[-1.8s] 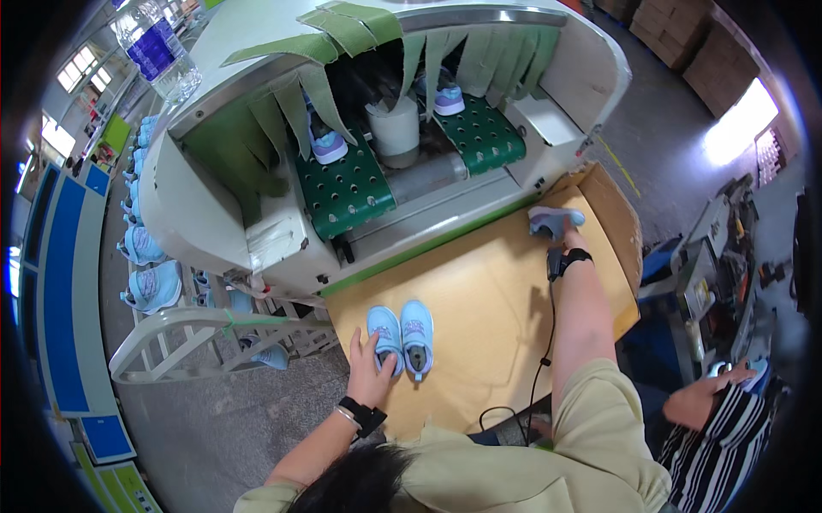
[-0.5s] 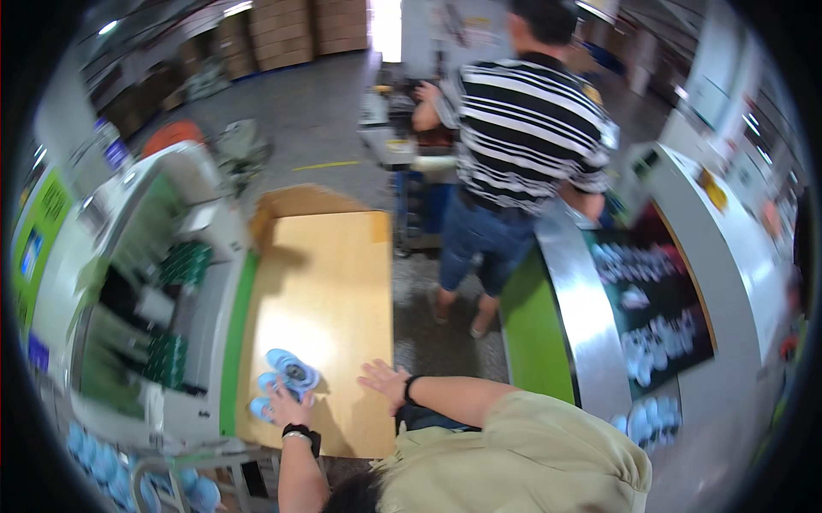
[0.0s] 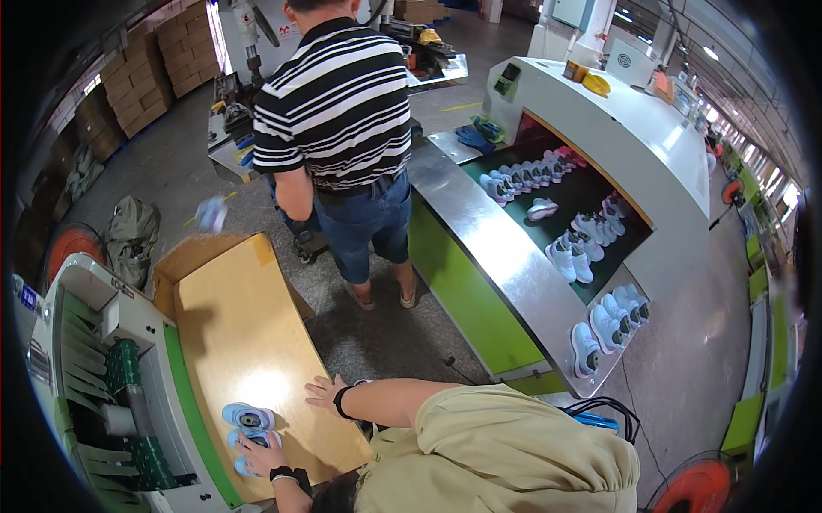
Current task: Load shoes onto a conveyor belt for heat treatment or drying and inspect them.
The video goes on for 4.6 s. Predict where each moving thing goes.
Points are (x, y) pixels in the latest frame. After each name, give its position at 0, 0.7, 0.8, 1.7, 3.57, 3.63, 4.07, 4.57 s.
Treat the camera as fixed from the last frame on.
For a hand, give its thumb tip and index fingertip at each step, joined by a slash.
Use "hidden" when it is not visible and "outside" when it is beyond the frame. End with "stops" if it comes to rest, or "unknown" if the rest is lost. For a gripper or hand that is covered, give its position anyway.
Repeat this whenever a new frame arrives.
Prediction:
light blue sneaker: (212, 214) (212, 214) (212, 214) (197, 326) (244, 399) stops
left hand: (268, 437)/(236, 434) (277, 426)/(245, 424) (278, 429)/(247, 430) (287, 431)/(262, 432) unknown
right hand: (352, 422)/(306, 398) (361, 411)/(315, 390) (359, 413)/(316, 395) (189, 326)/(195, 320) (322, 402)/(287, 386) (322, 405)/(287, 388) (325, 408)/(290, 391) (329, 408)/(295, 400)

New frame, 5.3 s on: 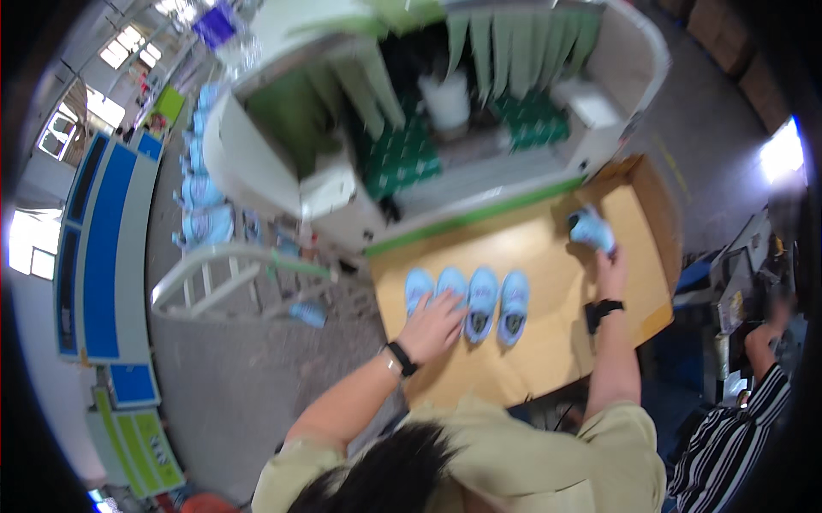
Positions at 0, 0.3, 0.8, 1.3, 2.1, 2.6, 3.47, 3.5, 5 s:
light blue sneaker: (592, 231) (566, 304) (521, 317) stops
light blue sneaker: hidden hidden (574, 197) (584, 212) (556, 328) (552, 333) stops
left hand: (452, 327)/(459, 310) (455, 309)/(452, 284) (448, 324)/(439, 296) (448, 330)/(438, 300) (456, 330)/(442, 291) (443, 309)/(433, 274) (446, 302)/(435, 270) (447, 303)/(436, 270) (497, 296)/(497, 248)
right hand: (594, 248)/(603, 243) (575, 293)/(590, 277) (527, 314)/(538, 302) (555, 234)/(581, 202) (527, 355)/(563, 329) (472, 394)/(522, 360) (467, 393)/(518, 359) unknown

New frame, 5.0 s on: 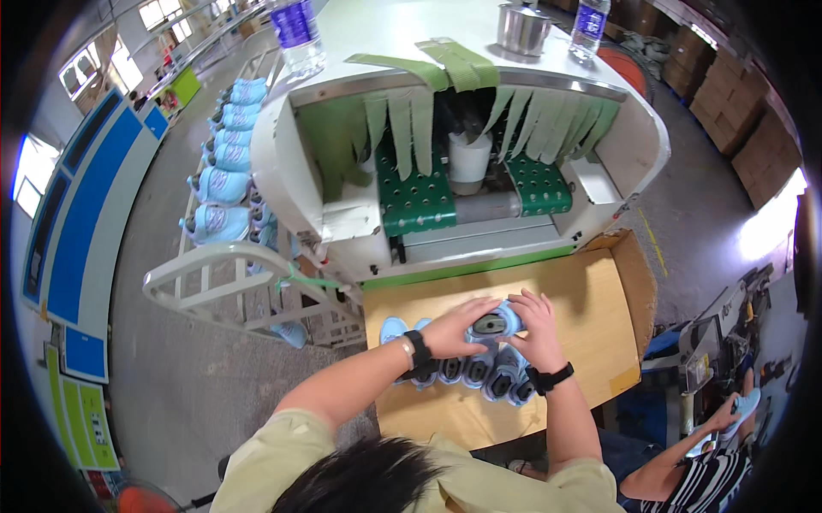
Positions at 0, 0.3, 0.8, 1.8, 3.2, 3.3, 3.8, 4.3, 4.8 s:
light blue sneaker: (502, 373) (502, 373) (502, 373) (502, 373) (521, 164) (521, 164) (509, 158) stops
light blue sneaker: (524, 386) (537, 374) (561, 265) (514, 139) (514, 139) (514, 139) hidden hidden hidden
light blue sneaker: (496, 323) (483, 237) (410, 182) (415, 152) (415, 152) (415, 152) hidden hidden hidden
light blue sneaker: hidden hidden hidden (557, 289) (403, 183) stops
left hand: (488, 344)/(494, 301) (481, 267)/(459, 233) (434, 208)/(394, 183) (448, 376)/(447, 341) (448, 249)/(416, 207) (455, 304)/(441, 261) (439, 366)/(429, 336) stops
right hand: (506, 340)/(516, 308) (524, 384)/(549, 366) (561, 291)/(591, 271) (545, 308)/(572, 290) (533, 183)/(551, 150) (531, 184)/(556, 153) (484, 425)/(518, 390) (476, 429)/(515, 389) (487, 413)/(519, 382)

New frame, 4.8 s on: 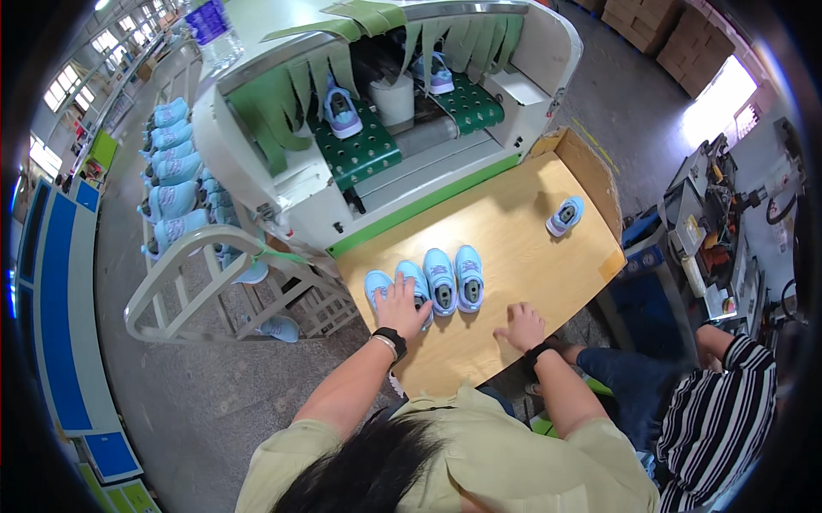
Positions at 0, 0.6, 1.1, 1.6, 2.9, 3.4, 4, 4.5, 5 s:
light blue sneaker: (565, 215) (544, 228) (496, 275) (494, 275) (494, 275) (494, 275) (513, 246) (449, 82) (440, 74)
light blue sneaker: hidden hidden hidden hidden (533, 194) (453, 264) (362, 131) (353, 124) (353, 124)
left hand: (429, 304)/(410, 279) (427, 310)/(409, 284) (429, 305)/(411, 281) (430, 298)/(410, 275) (427, 310)/(408, 285) (429, 252)/(441, 256) (387, 140)/(341, 127) (429, 301)/(414, 271) (429, 302)/(417, 281)
right hand: (496, 338)/(513, 299) (536, 248)/(555, 229) (482, 326)/(505, 289) unknown

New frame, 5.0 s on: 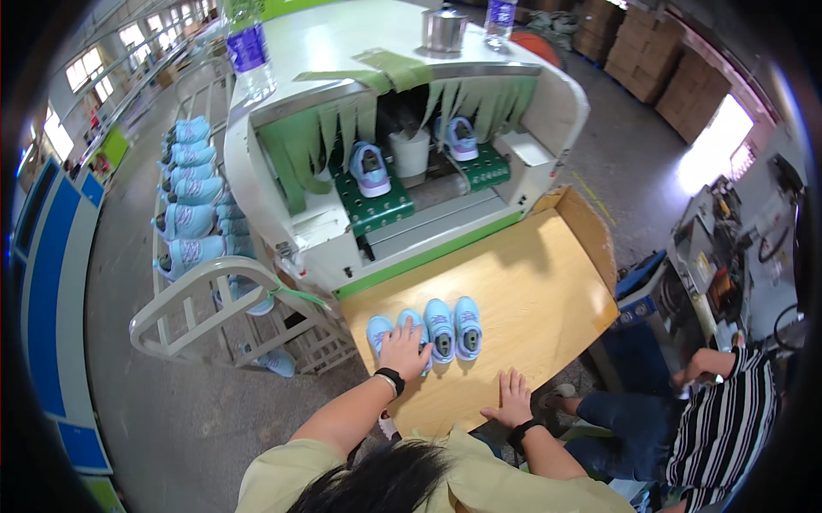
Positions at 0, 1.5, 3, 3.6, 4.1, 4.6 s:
light blue sneaker: hidden (545, 226) (503, 345) stops
left hand: (430, 346)/(419, 326) (425, 357)/(416, 335) (427, 327)/(420, 312) (424, 319)/(416, 304) stops
right hand: (482, 411)/(504, 373) (540, 224)/(546, 239) (459, 504)/(464, 505) outside (444, 509)/(447, 511) (448, 509)/(455, 509)

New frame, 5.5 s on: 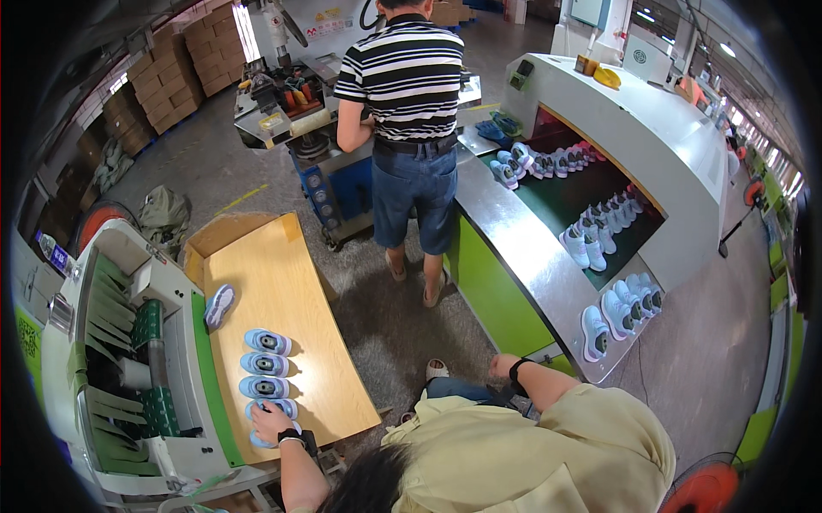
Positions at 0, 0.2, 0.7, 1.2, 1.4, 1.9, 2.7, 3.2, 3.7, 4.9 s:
light blue sneaker: (593, 333) (593, 333) (593, 333) hidden hidden hidden (428, 345) (359, 377) (348, 372) (343, 410)
left hand: (264, 402)/(255, 406) (264, 402)/(255, 405) (262, 399)/(252, 403) (303, 411)/(274, 411) (340, 409)/(314, 408) (379, 428)/(359, 429) (417, 325)/(395, 323) (370, 362)/(381, 363) (375, 363)/(383, 352) (365, 364)/(351, 361)
right hand: (487, 375)/(493, 373) (487, 374)/(493, 372) (512, 337)/(514, 341) (576, 300)/(576, 297) (580, 292)/(580, 285) (560, 233)/(557, 224) (429, 310)/(410, 311) (400, 367)/(386, 359) (409, 375)/(380, 360) (404, 366)/(369, 365)

